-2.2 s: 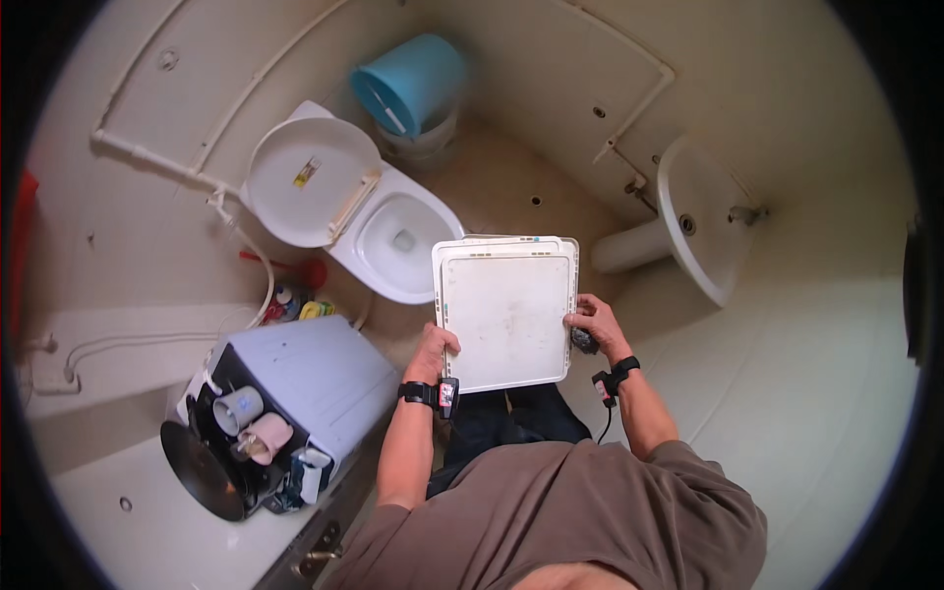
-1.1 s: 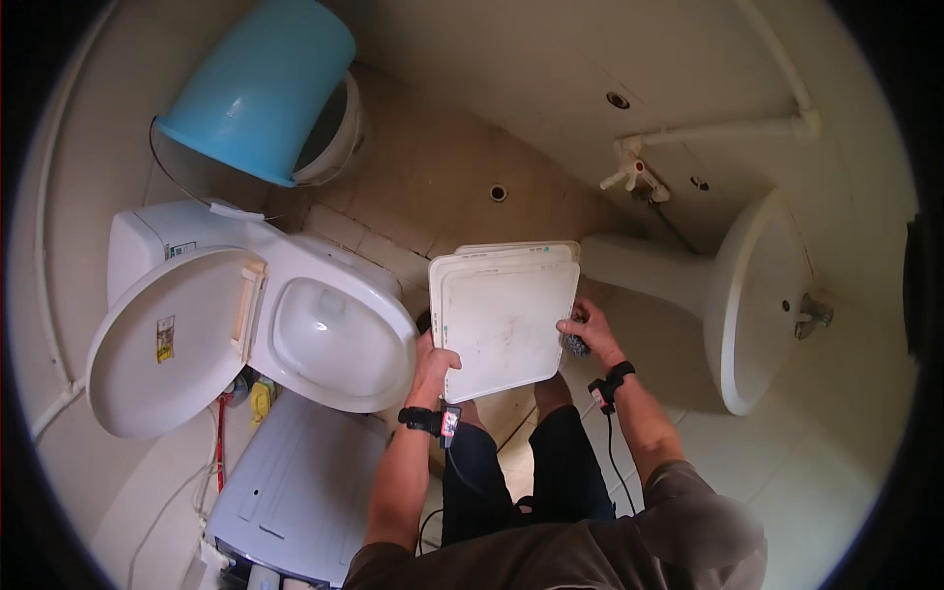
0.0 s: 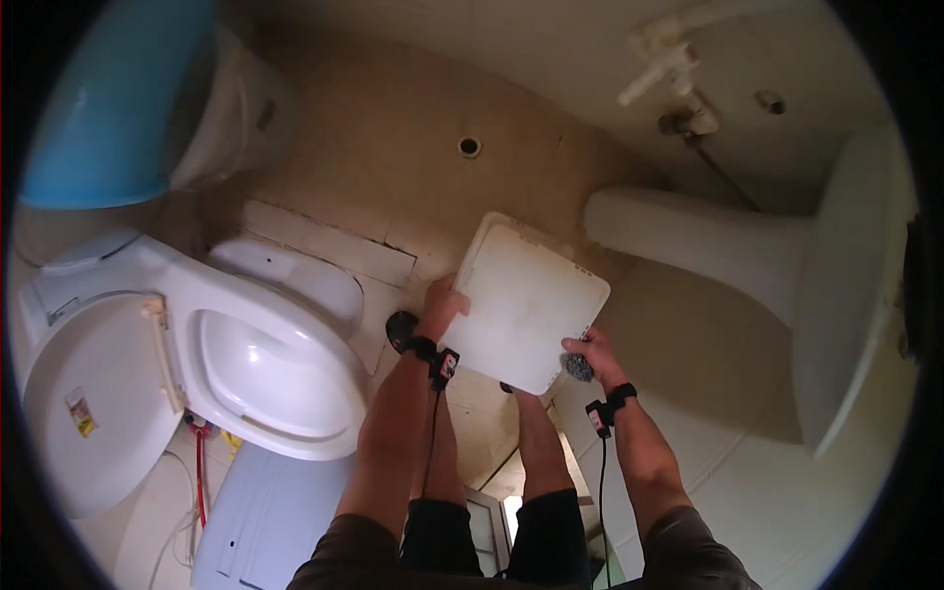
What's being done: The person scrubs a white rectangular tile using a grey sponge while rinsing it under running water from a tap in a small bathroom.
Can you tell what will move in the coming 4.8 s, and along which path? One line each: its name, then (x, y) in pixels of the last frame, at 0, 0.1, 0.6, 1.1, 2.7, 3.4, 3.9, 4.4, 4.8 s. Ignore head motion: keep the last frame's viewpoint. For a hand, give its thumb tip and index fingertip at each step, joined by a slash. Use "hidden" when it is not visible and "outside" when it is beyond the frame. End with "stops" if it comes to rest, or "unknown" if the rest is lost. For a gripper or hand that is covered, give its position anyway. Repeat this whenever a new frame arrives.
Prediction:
white square plastic panel: (527, 307) (530, 301) (529, 260) (533, 230) (521, 203) (516, 179) (524, 199) (549, 230) (545, 210)
stack of white plastic panels: (522, 298) (524, 289) (481, 213) stops
grey steel wool scourer: (577, 366) (581, 357) (587, 328) (607, 332) (550, 186) (495, 229) (521, 167) (567, 144) (473, 170)
left hand: (464, 300)/(466, 288) (468, 289)/(470, 279) (437, 269)/(433, 243) (500, 271)/(492, 247) (500, 270)/(503, 262) (503, 273)/(507, 230) (506, 276)/(511, 263) (528, 292)/(538, 292) (514, 286)/(531, 284)
right hand: (565, 338)/(564, 330) (568, 333)/(565, 324) (575, 302)/(569, 291) (594, 286)/(597, 290) (546, 193)/(544, 168) (527, 216)/(514, 189) (544, 168)/(542, 140) (556, 150)/(557, 121) (504, 164)/(505, 126)

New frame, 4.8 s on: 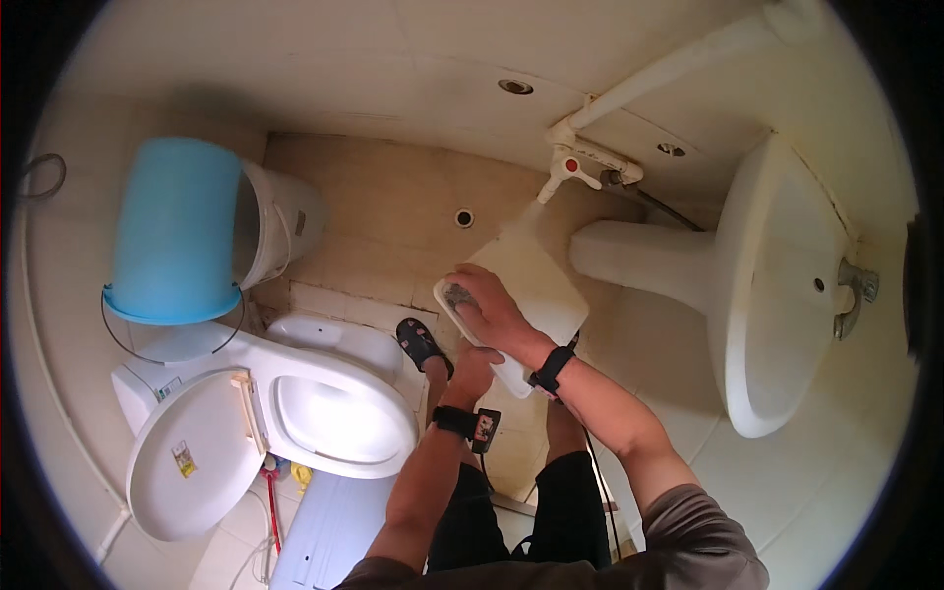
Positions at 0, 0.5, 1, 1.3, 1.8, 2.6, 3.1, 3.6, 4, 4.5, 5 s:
white square plastic panel: (516, 305) (526, 317) (465, 275) (457, 264) (468, 273) (486, 292) (483, 289) (493, 301) (476, 288) (468, 273) (484, 300)
grey steel wool scourer: (459, 295) (505, 251) (466, 325) (464, 315) (528, 273) (510, 278) (476, 334) (511, 278) (496, 315) (501, 336) (535, 293)
left hand: (501, 360)/(512, 358) (501, 366)/(509, 357) (456, 323)/(465, 302) (427, 299)/(451, 279) (426, 312)/(453, 291) (450, 323)/(476, 305) (449, 326)/(475, 308) (463, 316)/(487, 301) (443, 309)/(468, 293) (434, 308)/(457, 290) (447, 322)/(471, 307)
right hand: (478, 287)/(475, 260) (496, 256)/(494, 238) (488, 328)/(473, 301) (493, 303)/(478, 287) (527, 290)/(512, 273) (518, 294)/(508, 274) (502, 323)/(484, 304) (518, 293)/(510, 276) (520, 314)/(503, 296) (524, 325)/(512, 311) (535, 303)/(524, 289)

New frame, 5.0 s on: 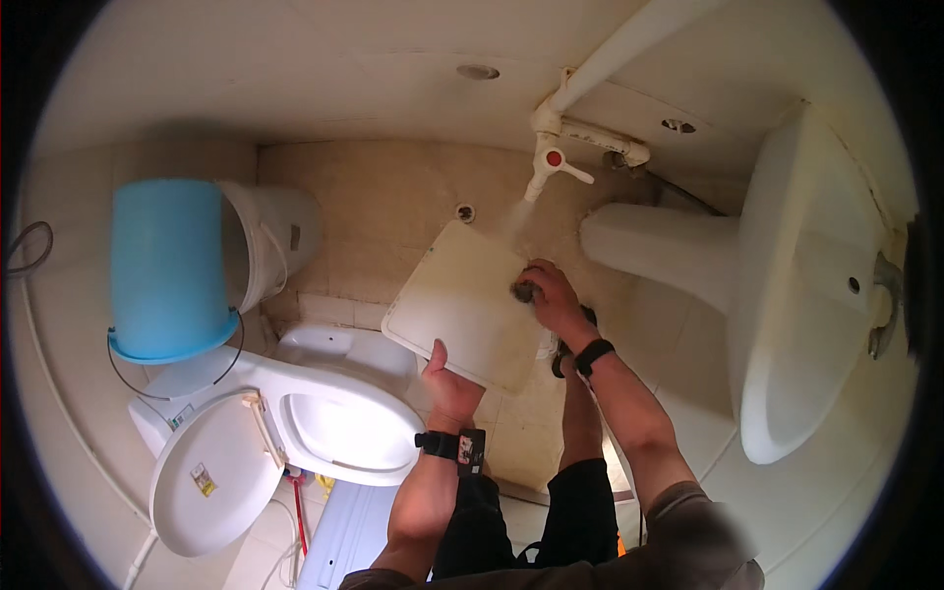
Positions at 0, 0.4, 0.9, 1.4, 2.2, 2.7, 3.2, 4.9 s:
white square plastic panel: (468, 307) (477, 297) (508, 317) (477, 309) (509, 330) (522, 334) (477, 298) (463, 314)
grey steel wool scourer: (524, 291) (515, 362) (578, 354) (557, 359) (488, 314) (515, 261) (481, 325) (484, 380)
left hand: (430, 336)/(455, 315) (509, 327)/(503, 314) (473, 355)/(453, 338) (475, 347)/(471, 327) (504, 373)/(509, 344) (513, 362)/(522, 345) (474, 334)/(476, 302) (467, 371)/(469, 339)
right hand: (526, 301)/(511, 288) (500, 390)/(499, 334) (564, 348)/(554, 324) (543, 345)/(533, 323) (489, 324)/(492, 284) (513, 264)/(520, 242) (492, 337)/(475, 312) (487, 382)/(477, 354)

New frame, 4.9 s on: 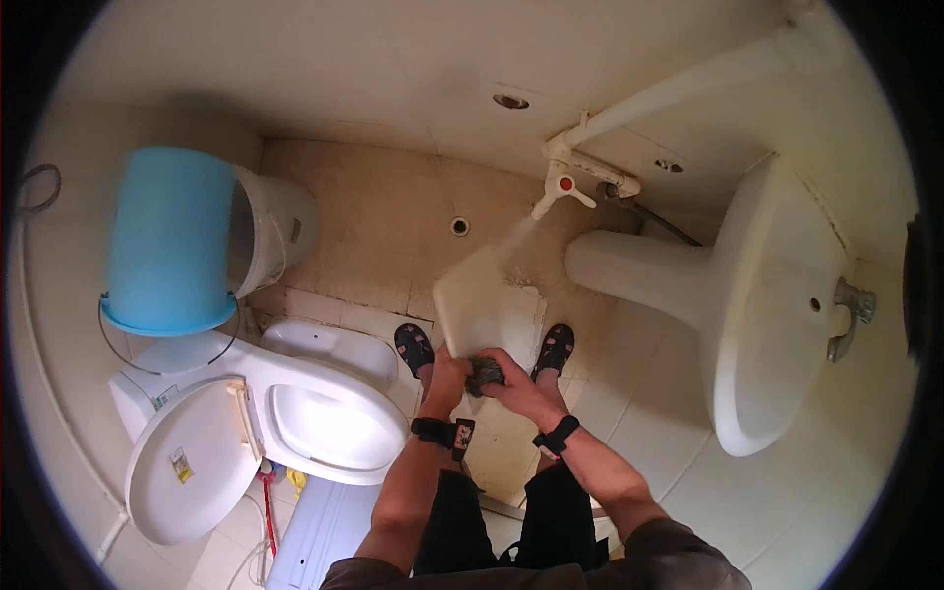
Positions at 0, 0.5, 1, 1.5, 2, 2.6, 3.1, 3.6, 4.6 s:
white square plastic panel: (469, 313) (483, 338) (474, 378) (483, 421) (467, 356) (521, 322) (486, 305) (455, 298) (454, 295)
grey steel wool scourer: (484, 376) (535, 406) (575, 428) (588, 411) (505, 336) (511, 250) (464, 320) (490, 317) (464, 349)
left hand: (467, 367)/(472, 337) (483, 389)/(519, 354) (313, 370)/(364, 337) (425, 470)/(450, 409) (442, 401)/(447, 331) (485, 360)/(485, 296) (465, 356)/(461, 301) (439, 350)/(429, 304) (433, 349)/(433, 310)
right hand: (487, 379)/(479, 351) (537, 376)/(536, 352) (573, 405)/(560, 377) (582, 387)/(560, 354) (500, 352)/(511, 301) (504, 272)/(506, 237) (480, 314)/(477, 279) (495, 318)/(491, 285) (475, 346)/(477, 313)

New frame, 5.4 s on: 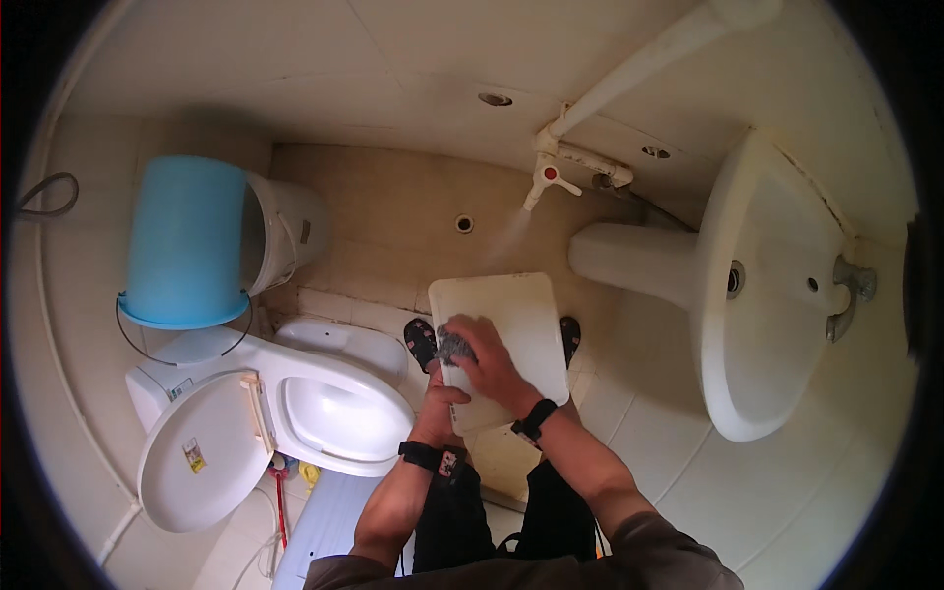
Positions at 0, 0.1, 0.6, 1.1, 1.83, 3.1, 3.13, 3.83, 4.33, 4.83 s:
white square plastic panel: (501, 347) (496, 354) (419, 322) (543, 347) (722, 360) stops
white square plastic panel: hidden hidden (521, 316) (521, 316) (521, 316) (522, 341) (524, 341) (486, 315) (469, 304) (482, 299)
grey steel wool scourer: (454, 348) (491, 309) (535, 407) (553, 437) hidden (537, 363) (541, 365) (514, 370) (514, 295) (476, 300)
left hand: (464, 396)/(472, 359) (463, 399)/(471, 360) (388, 402)/(383, 352) (428, 423)/(440, 364) (548, 417)/(529, 341) (475, 354)/(464, 339) (474, 354)/(466, 340) (470, 357)/(468, 346) (457, 348)/(460, 329) (471, 329)/(480, 323)
right hand: (468, 342)/(463, 311) (496, 315)/(493, 287) (533, 409)/(532, 385) (549, 419)/(561, 396) (558, 447)/(563, 425) (538, 355)/(540, 352) (540, 357)/(540, 355) (520, 362)/(512, 353) (512, 305)/(518, 281) (480, 303)/(479, 281)

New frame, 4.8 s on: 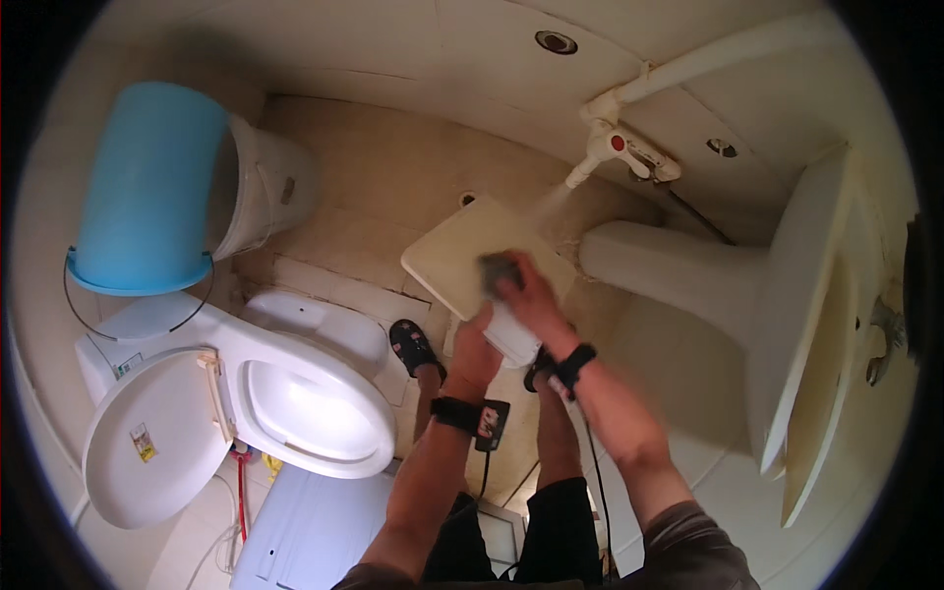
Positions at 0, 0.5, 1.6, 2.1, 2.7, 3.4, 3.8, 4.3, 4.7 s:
white square plastic panel: (488, 273) (526, 297) (533, 324) (528, 317) (498, 289) (446, 251) (444, 275) (433, 328) (446, 342)
grey steel wool scourer: (500, 274) (550, 268) (519, 266) (521, 249) (499, 283) (495, 314) (483, 317) (510, 355) (512, 374)
left hand: (491, 308)/(501, 302) (511, 332)/(518, 315) (517, 361)/(524, 340) (516, 354)/(524, 332) (482, 353)/(494, 342) (459, 332)/(460, 300) (434, 350)/(438, 341) (405, 394)/(420, 362) (352, 341)/(381, 333)
right hand: (505, 278)/(506, 251) (548, 274)/(556, 248) (516, 276)/(526, 252) (515, 255)/(516, 229) (504, 298)/(501, 266) (506, 313)/(503, 281) (500, 317)/(494, 291) (515, 363)/(522, 331) (502, 378)/(510, 352)

